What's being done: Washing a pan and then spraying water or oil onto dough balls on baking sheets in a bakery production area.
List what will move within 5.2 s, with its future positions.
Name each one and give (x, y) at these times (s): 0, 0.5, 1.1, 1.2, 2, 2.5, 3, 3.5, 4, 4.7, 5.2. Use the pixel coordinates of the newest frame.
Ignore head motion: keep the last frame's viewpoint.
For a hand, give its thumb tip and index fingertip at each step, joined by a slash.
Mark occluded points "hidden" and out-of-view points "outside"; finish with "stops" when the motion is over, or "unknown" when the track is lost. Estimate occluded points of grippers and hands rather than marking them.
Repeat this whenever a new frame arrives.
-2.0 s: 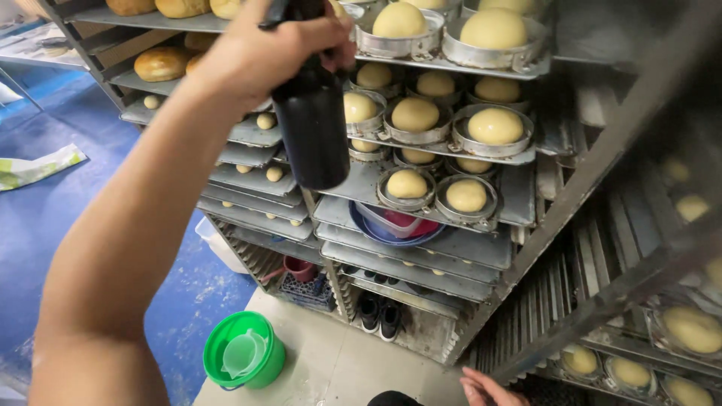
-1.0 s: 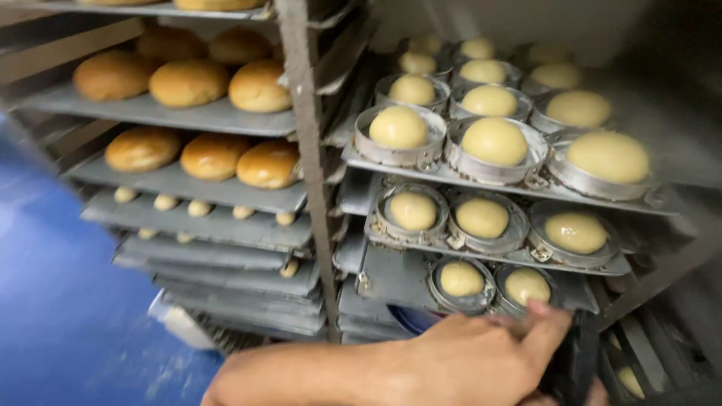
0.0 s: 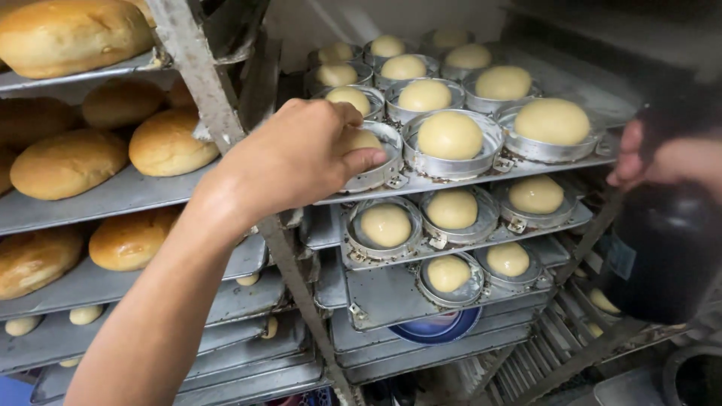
black spray bottle: (663, 226) (673, 234) (606, 230) (607, 233) (713, 342) outside outside outside outside outside outside
left hand: (383, 155)/(356, 143) (391, 153)/(362, 102) (439, 388)/(430, 324) (417, 398)/(409, 344) unknown
right hand: (628, 167)/(616, 140) (654, 180)/(623, 143) (569, 173)/(549, 149) (579, 180)/(553, 146) (716, 312)/(692, 282) outside outside outside outside outside outside

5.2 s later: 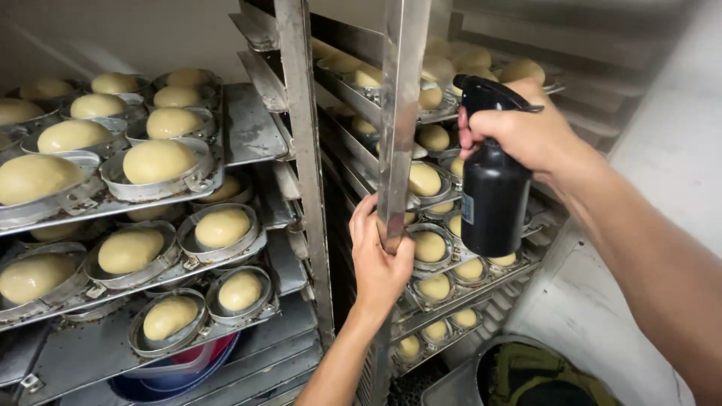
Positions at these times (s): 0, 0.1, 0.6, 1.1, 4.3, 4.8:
black spray bottle: (494, 178) (504, 168) (574, 130) (564, 145) hidden hidden
left hand: (401, 237)/(393, 222) (401, 237)/(393, 220) (401, 236)/(394, 215) (401, 234)/(392, 211) (402, 233)/(394, 204) (403, 234)/(395, 212)
right hand: (480, 125)/(469, 117) (488, 119)/(477, 109) (576, 84)/(566, 79) (563, 94)/(562, 86) unknown

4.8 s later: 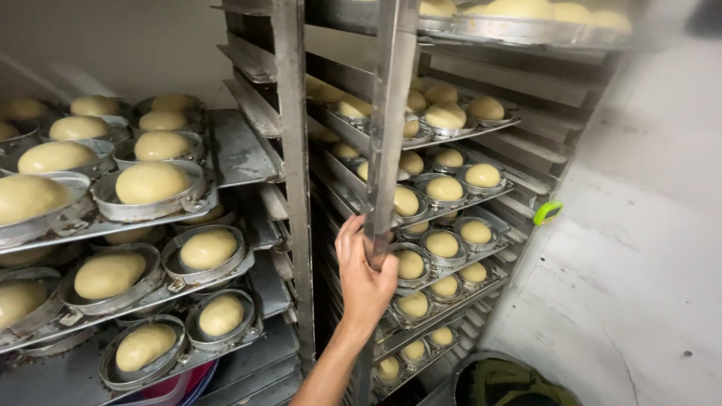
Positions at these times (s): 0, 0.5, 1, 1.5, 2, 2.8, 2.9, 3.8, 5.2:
black spray bottle: hidden hidden (510, 243) (462, 322) (478, 317) (474, 379) (466, 374) (458, 325) (481, 343)
left hand: (386, 255)/(378, 233) (385, 254)/(372, 227) (382, 249)/(360, 217) (383, 252)/(366, 218) (383, 252)/(367, 220) outside/(456, 353) outside/(453, 355) (460, 288)/(447, 292) (493, 314)/(483, 314)

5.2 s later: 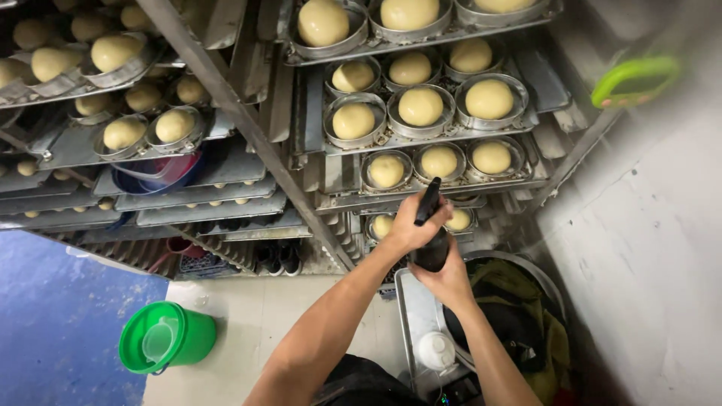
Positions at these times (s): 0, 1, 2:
black spray bottle: (430, 235) (404, 213) (385, 252)
left hand: (452, 210)/(447, 207) (409, 180)/(406, 185) (390, 231)/(382, 230)
right hand: (411, 264)/(434, 234) (404, 248)/(414, 204) (386, 392)/(382, 376)

